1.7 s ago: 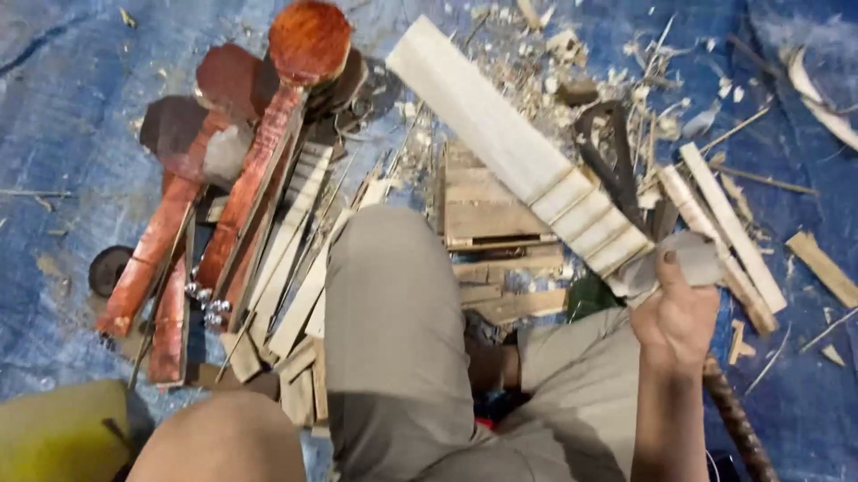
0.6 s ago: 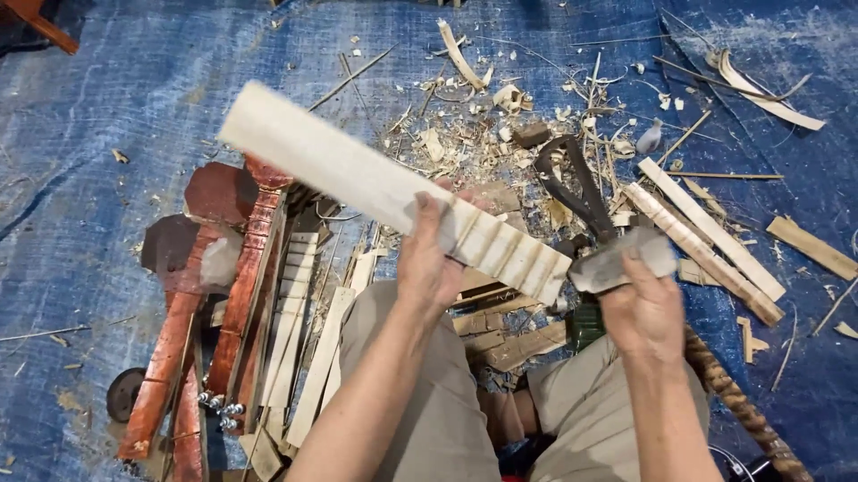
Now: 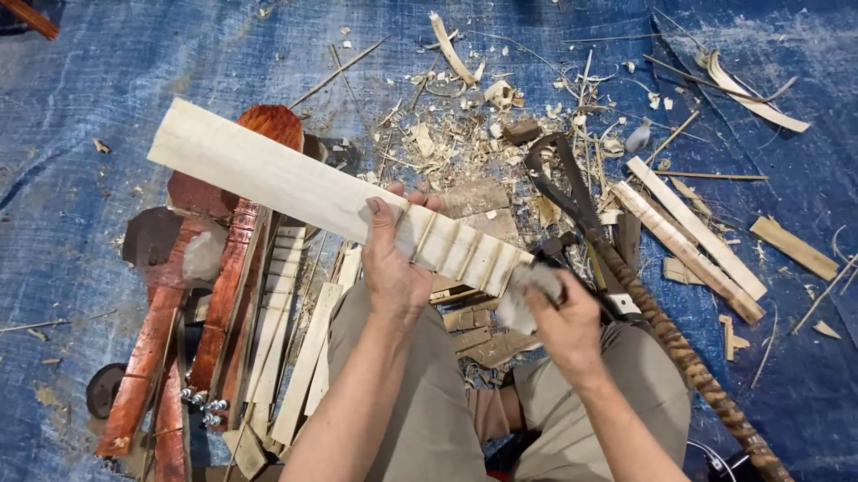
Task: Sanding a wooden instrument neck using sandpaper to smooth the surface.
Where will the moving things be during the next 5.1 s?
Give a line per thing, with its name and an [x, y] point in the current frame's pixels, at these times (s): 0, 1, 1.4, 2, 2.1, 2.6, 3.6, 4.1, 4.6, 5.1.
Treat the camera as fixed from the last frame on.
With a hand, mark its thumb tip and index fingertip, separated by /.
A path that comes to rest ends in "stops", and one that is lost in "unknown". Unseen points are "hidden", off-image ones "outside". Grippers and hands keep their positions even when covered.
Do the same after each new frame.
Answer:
pale wooden fretted instrument neck: [349, 208] [348, 205] [441, 198] [446, 217] [451, 226] [394, 201] [396, 188] [395, 189] [405, 192] [407, 190]
piece of sandpaper: [528, 295] [542, 298] [566, 238] [517, 250] [518, 253] [529, 312] [517, 289] [507, 297] [496, 292] [512, 278]
left hand: [368, 201]/[396, 186] [364, 199]/[392, 182] [495, 235]/[482, 218] [497, 245]/[480, 228] [500, 248]/[484, 229] [367, 210]/[435, 193] [378, 207]/[450, 193] [375, 210]/[449, 190] [392, 212]/[460, 196] [395, 213]/[461, 196]
right hand: [523, 288]/[526, 276] [532, 299]/[539, 284] [554, 247]/[611, 195] [521, 276]/[498, 246] [529, 259]/[507, 245] [552, 327]/[524, 305] [521, 295]/[501, 292] [509, 302]/[495, 294] [503, 296]/[484, 290] [516, 279]/[495, 281]

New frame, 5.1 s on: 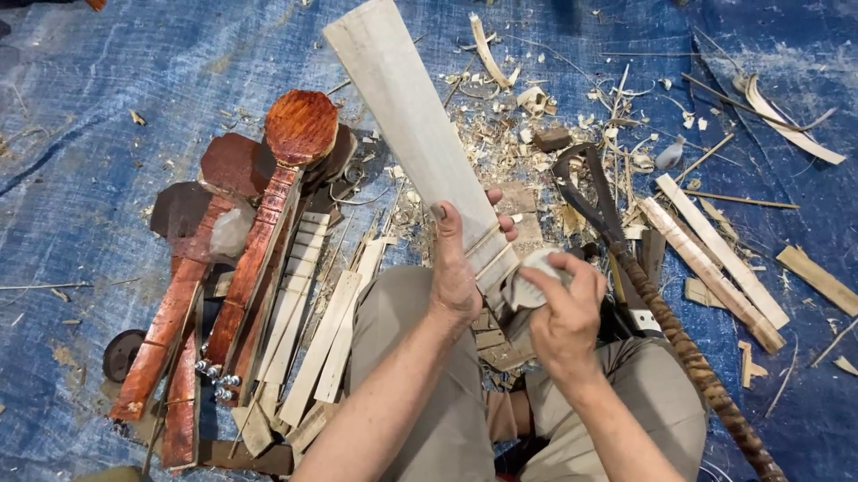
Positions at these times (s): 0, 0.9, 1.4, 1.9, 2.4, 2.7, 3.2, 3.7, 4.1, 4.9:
pale wooden fretted instrument neck: [442, 181] [433, 188] [455, 188] [463, 184] [473, 189] [478, 189] [471, 197] [431, 195] [425, 195] [440, 192]
piece of sandpaper: [535, 278] [518, 290] [534, 271] [522, 286] [519, 284] [518, 281] [525, 270] [543, 286] [526, 282] [517, 287]
left hand: [430, 202]/[494, 192] [427, 200]/[491, 193] [450, 206]/[510, 206] [455, 211]/[516, 208] [458, 206]/[521, 204] [466, 206]/[526, 209] [466, 207]/[524, 211] [405, 195]/[478, 188] [405, 196]/[475, 187] [417, 196]/[483, 193]
right hand: [540, 279]/[518, 279] [516, 287]/[506, 289] [542, 268]/[521, 266] [536, 291]/[512, 280] [524, 277]/[504, 272] [517, 274]/[504, 274] [534, 263]/[518, 268] [559, 291]/[537, 276] [540, 285]/[515, 279] [503, 291]/[498, 290]

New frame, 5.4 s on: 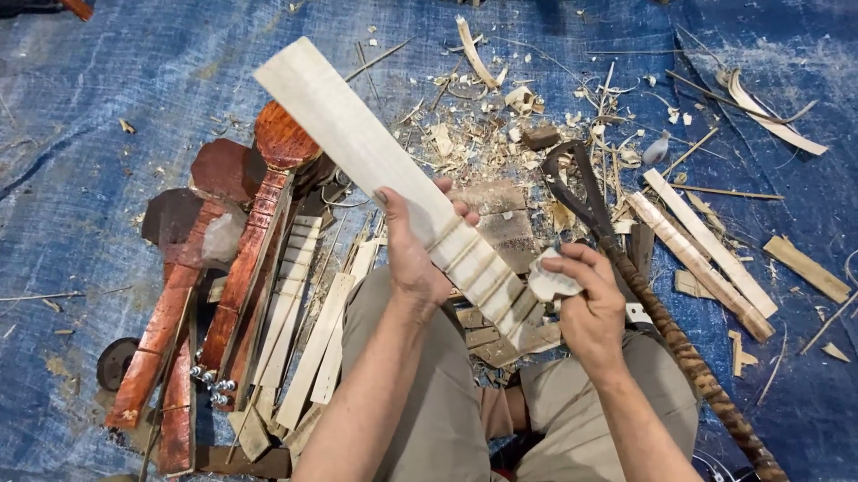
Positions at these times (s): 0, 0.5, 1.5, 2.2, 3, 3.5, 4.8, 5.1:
pale wooden fretted instrument neck: [409, 204] [406, 197] [396, 202] [402, 199] [390, 201] [395, 198] [513, 255] [522, 274]
piece of sandpaper: [551, 277] [519, 289] [531, 306] [526, 297] [542, 300] [521, 322] [656, 281] [673, 277]
left hand: [374, 192]/[449, 182] [382, 195]/[449, 184] [370, 197]/[437, 180] [374, 194]/[441, 182] [361, 202]/[427, 183] [367, 201]/[429, 181] [525, 257]/[538, 268] [490, 225]/[554, 254]
right hand: [566, 280]/[539, 261] [519, 287]/[503, 286] [544, 312]/[518, 304] [520, 301]/[509, 302] [537, 308]/[529, 299] [512, 322]/[508, 318] [669, 246]/[680, 277] [680, 248]/[671, 233]

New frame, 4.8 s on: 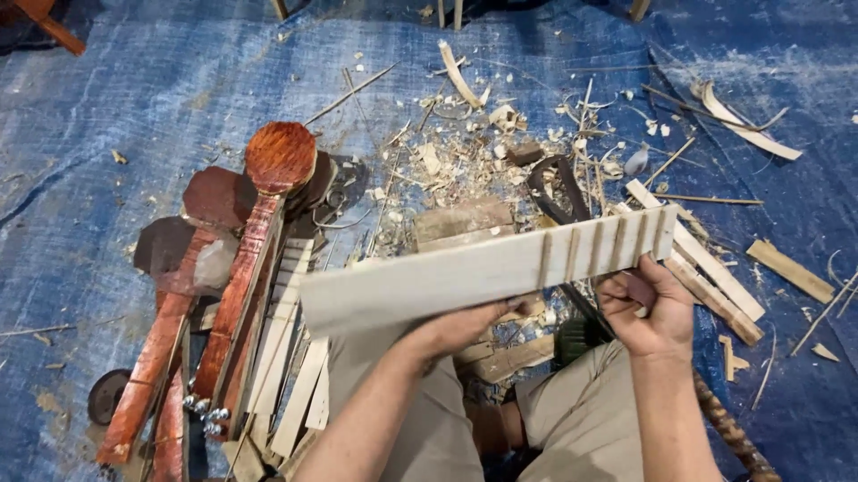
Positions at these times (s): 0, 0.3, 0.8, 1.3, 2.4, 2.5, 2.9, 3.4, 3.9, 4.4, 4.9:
pale wooden fretted instrument neck: [496, 268] [506, 286] [524, 272] [489, 255] [492, 265] [488, 265] [490, 275] [474, 292] stops
piece of sandpaper: [635, 287] [652, 282] [668, 244] [560, 335] [573, 296] [571, 296] [536, 272] [499, 307] [472, 327] [472, 328] [477, 332]
left hand: [505, 269]/[521, 279] [470, 239]/[534, 265] [508, 279]/[539, 242] [461, 259]/[497, 221] [471, 251]/[473, 236] [465, 250]/[469, 235] [457, 240]/[457, 225] [462, 238]/[481, 226] [471, 245]/[494, 231] stops
right hand: [644, 252]/[657, 282] [656, 254]/[647, 239] [672, 242]/[664, 228] [555, 337]/[548, 302] [572, 303]/[570, 276] [566, 299]/[567, 272] [558, 275]/[538, 269] [515, 302]/[488, 304] [499, 329]/[467, 321] [500, 329]/[472, 312] [506, 320]/[475, 312]

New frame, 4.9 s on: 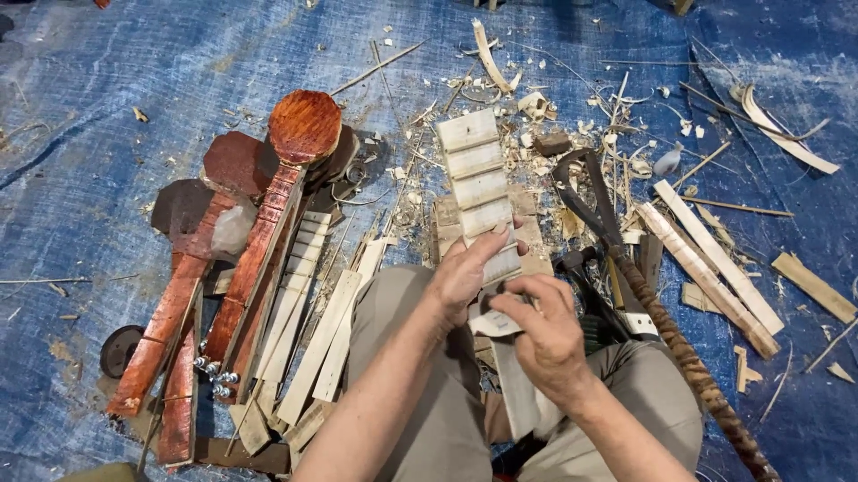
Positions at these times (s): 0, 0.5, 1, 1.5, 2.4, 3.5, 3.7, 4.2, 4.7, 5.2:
pale wooden fretted instrument neck: [499, 277] [502, 277] [497, 276] [492, 270] [485, 256] [495, 275] stops
piece of sandpaper: [496, 320] [503, 319] [518, 300] [526, 290] [534, 277] [506, 294] [512, 291] [521, 288] [498, 316] [522, 277]
left hand: [502, 236]/[519, 222] [505, 232]/[519, 225] [500, 229]/[515, 222] [500, 227]/[513, 222] [476, 207]/[495, 206] [458, 202]/[504, 207] stops
right hand: [526, 311]/[496, 300] [536, 307]/[500, 300] [545, 301]/[511, 287] [547, 294]/[516, 284] [545, 297]/[538, 274] [514, 285]/[490, 287] [518, 278]/[501, 281] [525, 283]/[505, 278] [511, 293]/[492, 292] [535, 271]/[513, 267]

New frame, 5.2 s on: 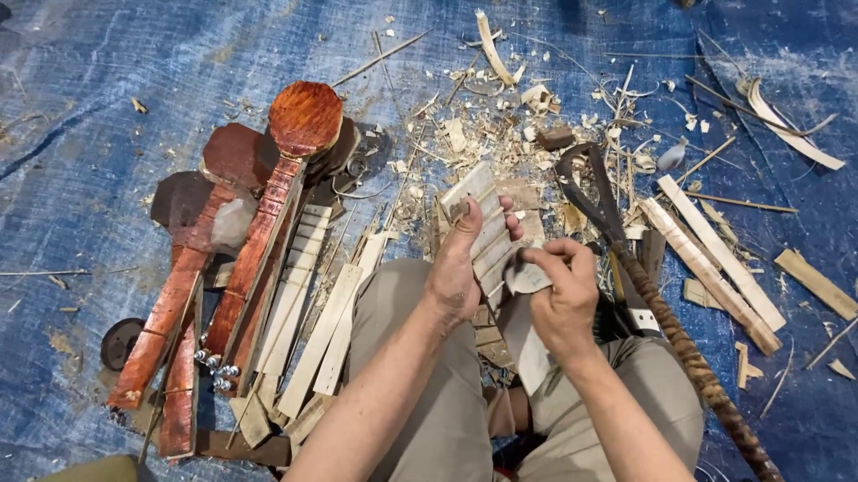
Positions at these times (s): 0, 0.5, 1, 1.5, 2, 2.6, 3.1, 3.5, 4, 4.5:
pale wooden fretted instrument neck: [500, 274] [499, 267] [497, 265] [497, 269] [506, 278] [501, 267] [505, 276] [506, 283] [505, 288] [499, 253]
piece of sandpaper: [527, 273] [505, 300] [502, 305] [526, 273] [535, 268] [505, 291] [533, 260] [543, 257] [529, 262] [501, 281]
left hand: [466, 198]/[509, 202] [463, 196]/[510, 200] [467, 197]/[511, 201] [465, 200]/[512, 203] [476, 209]/[522, 212] [475, 206]/[521, 209] [480, 204]/[524, 206] [479, 205]/[523, 208] [455, 208]/[525, 207] [451, 208]/[525, 205]
right hand: [540, 267]/[517, 263] [508, 286]/[496, 288] [512, 282]/[496, 283] [528, 267]/[521, 264] [522, 252]/[522, 253] [515, 266]/[502, 274] [542, 251]/[521, 258] [561, 262]/[534, 252] [544, 252]/[515, 256] [520, 263]/[495, 271]

